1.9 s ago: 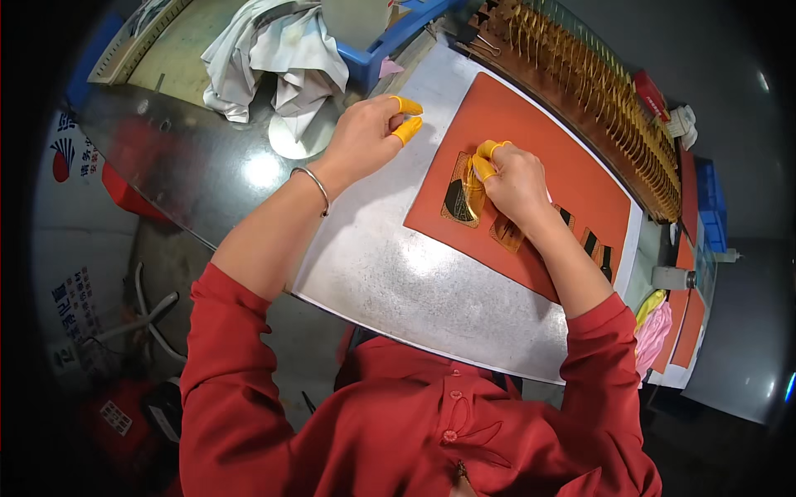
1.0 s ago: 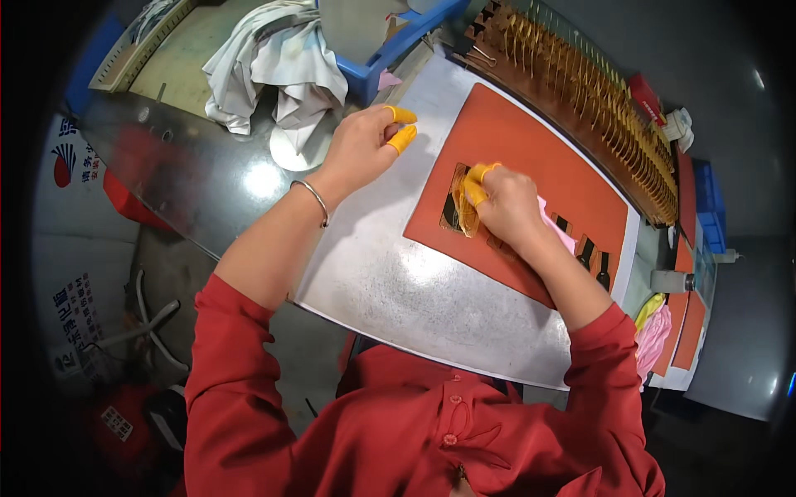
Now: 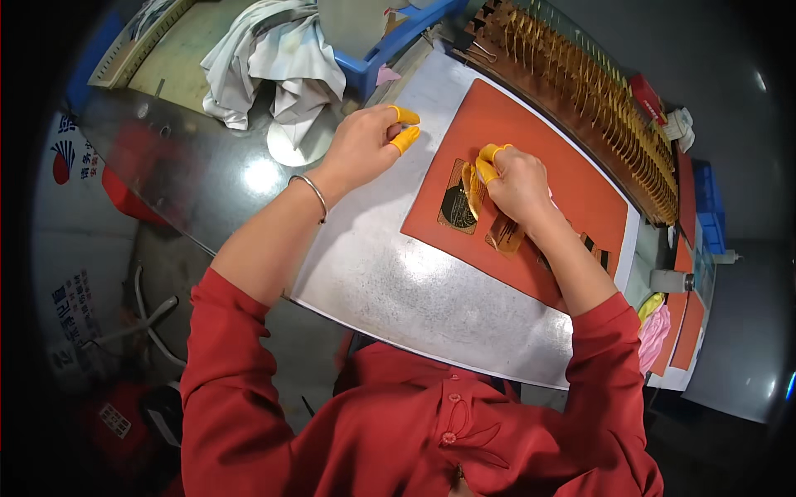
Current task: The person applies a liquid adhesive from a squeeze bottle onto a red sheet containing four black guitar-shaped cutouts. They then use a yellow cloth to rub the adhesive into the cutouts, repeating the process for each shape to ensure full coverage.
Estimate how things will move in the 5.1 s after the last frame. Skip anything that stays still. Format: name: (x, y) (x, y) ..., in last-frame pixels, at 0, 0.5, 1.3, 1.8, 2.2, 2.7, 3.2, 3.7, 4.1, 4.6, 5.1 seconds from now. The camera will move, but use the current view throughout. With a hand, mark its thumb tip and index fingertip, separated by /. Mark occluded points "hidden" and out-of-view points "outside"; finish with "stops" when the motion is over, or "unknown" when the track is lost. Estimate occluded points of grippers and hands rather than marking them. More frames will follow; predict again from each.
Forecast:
pink wiping cloth wrapped into a pad: (551, 199) (558, 216) (550, 220) (550, 231) (543, 229) (529, 219) (509, 37) (435, 6) (439, 4) (629, 219) (577, 276)
translucent squeeze bottle: (351, 22) (351, 22) (351, 22) (351, 22) (351, 22) (351, 22) outside (348, 4) (348, 2) (354, 8) (354, 8)
left hand: (410, 132)/(409, 121) (411, 133)/(410, 122) (406, 133)/(407, 121) (404, 129)/(403, 118) (403, 129)/(404, 116) (396, 122)/(398, 110) (367, 18)/outside (372, 22)/(330, 4) (369, 19)/(328, 4) (492, 250)/(531, 187) (502, 216)/(524, 165)
right hand: (482, 171)/(485, 166) (479, 171)/(481, 165) (466, 205)/(465, 194) (472, 222)/(472, 217) (458, 222)/(458, 215) (441, 223)/(444, 217) outside outside outside (635, 153)/(627, 161) (517, 226)/(521, 221)

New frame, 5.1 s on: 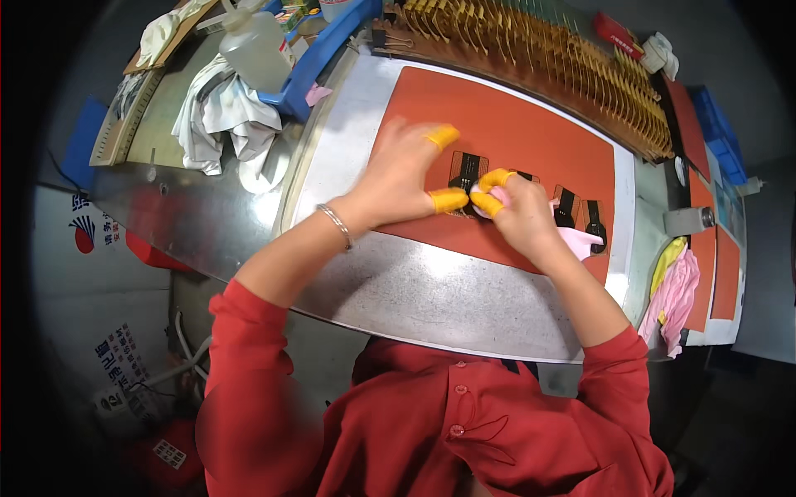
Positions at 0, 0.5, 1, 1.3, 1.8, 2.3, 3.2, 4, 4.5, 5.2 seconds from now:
pink wiping cloth wrapped into a pad: (560, 234) (553, 245) (555, 224) (556, 216) (556, 215) (558, 243) (559, 244) (553, 205) (562, 237) (564, 217)
left hand: (453, 189)/(458, 131) (360, 122)/(357, 106) (357, 121)/(359, 108) (355, 119)/(355, 107) (352, 120)/(352, 111) (353, 121)/(352, 112) (353, 122)/(354, 112) (357, 123)/(357, 116) (351, 119)/(348, 113) (350, 122)/(349, 113)
right hand: (477, 195)/(484, 189) (472, 200)/(478, 194) (476, 178)/(485, 176) (477, 181)/(481, 173) (476, 178)/(481, 171) (476, 204)/(477, 197) (479, 203)/(480, 196) (480, 185)/(486, 180) (474, 220)/(478, 212) (483, 178)/(486, 171)

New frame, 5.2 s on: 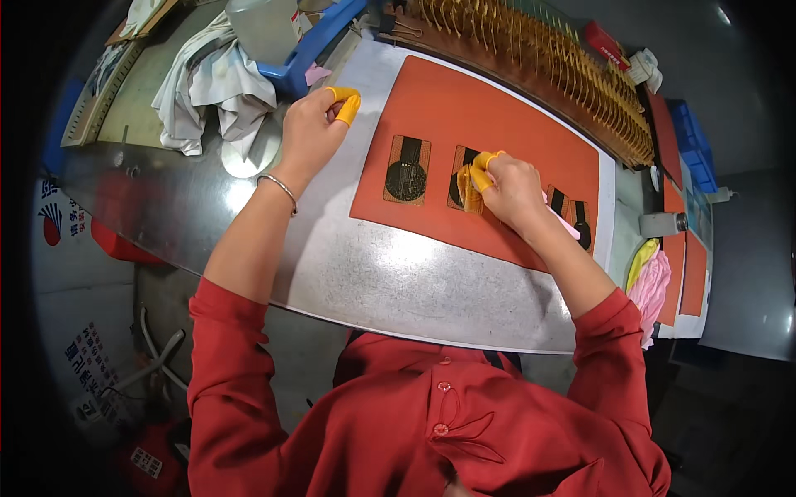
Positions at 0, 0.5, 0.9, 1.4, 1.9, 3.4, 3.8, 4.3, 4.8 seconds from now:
pink wiping cloth wrapped into a pad: (555, 216) (550, 205) (549, 192) (546, 201) (559, 206) (559, 197) (548, 174) (562, 195) (555, 186)

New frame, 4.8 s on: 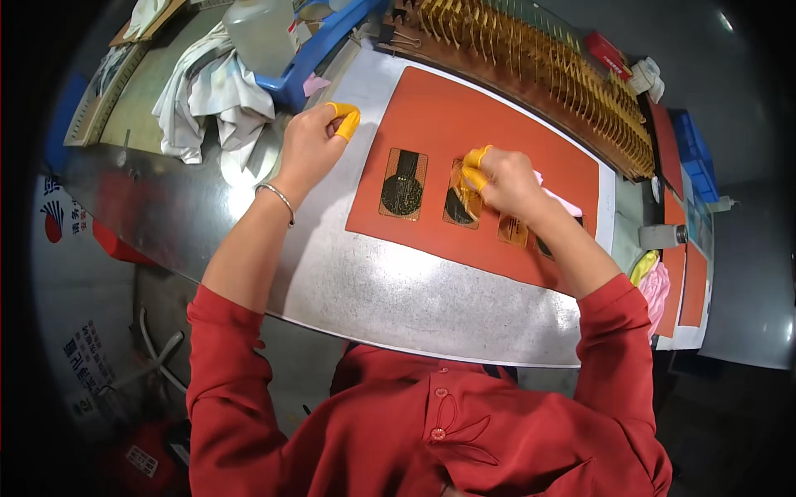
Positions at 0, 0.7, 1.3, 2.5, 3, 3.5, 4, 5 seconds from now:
pink wiping cloth wrapped into a pad: (552, 199) (539, 184) (530, 209) (355, 11) (333, 5) outside (594, 236) (571, 269)
left hand: (347, 122)/(345, 114) (356, 124)/(351, 120) (356, 118)/(355, 111) (293, 40)/(248, 23) (288, 41)/(254, 27) (288, 36)/(257, 24) (316, 84)/(280, 47) (350, 109)/(352, 82)
right hand: (465, 183)/(469, 175) (465, 185)/(468, 177) (463, 216)/(468, 207) outside outside outside (586, 183)/(579, 192) (510, 230)/(514, 225)

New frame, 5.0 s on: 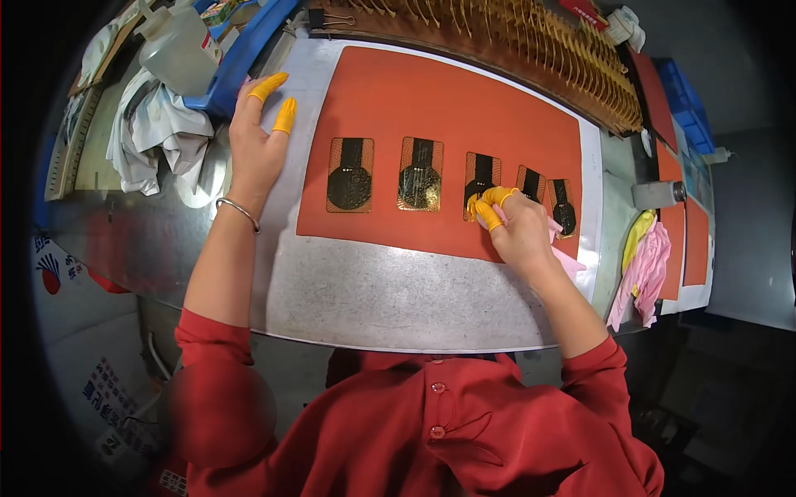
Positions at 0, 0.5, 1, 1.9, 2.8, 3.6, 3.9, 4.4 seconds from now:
pink wiping cloth wrapped into a pad: (556, 242) (557, 236) (556, 239) (555, 215) (555, 204) (556, 215) (561, 229) (562, 242)
left hand: (287, 105)/(284, 78) (285, 106)/(281, 79) (290, 105)/(286, 80) (291, 106)/(291, 85) stops
right hand: (482, 206)/(487, 199) (482, 192)/(485, 185) (484, 201)/(486, 193) (486, 185)/(492, 182) (485, 177)/(492, 178) (485, 205)/(487, 199) (485, 200)/(487, 195) (486, 211)/(490, 205)

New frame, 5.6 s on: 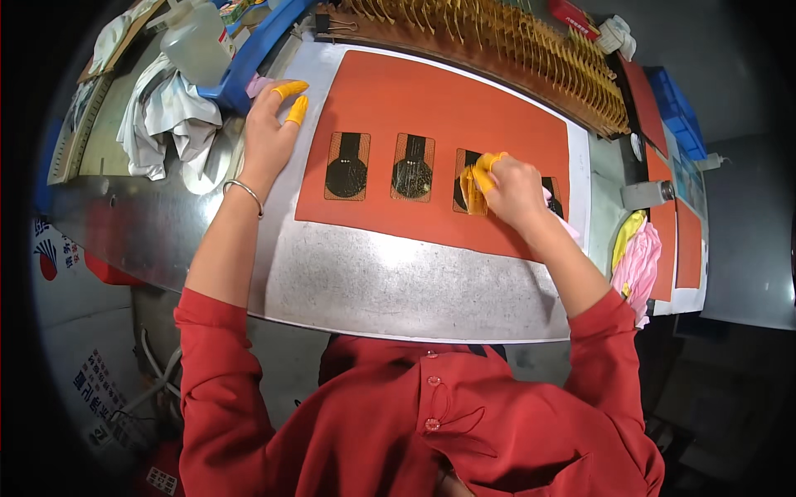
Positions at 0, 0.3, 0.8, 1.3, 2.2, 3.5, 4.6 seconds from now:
pink wiping cloth wrapped into a pad: (552, 209) (547, 194) (556, 229) (548, 207) (544, 180) stops
right hand: (479, 178)/(482, 172) (475, 183)/(479, 176) (478, 198)/(482, 191) (481, 191)/(483, 186) (478, 162)/(481, 157) stops

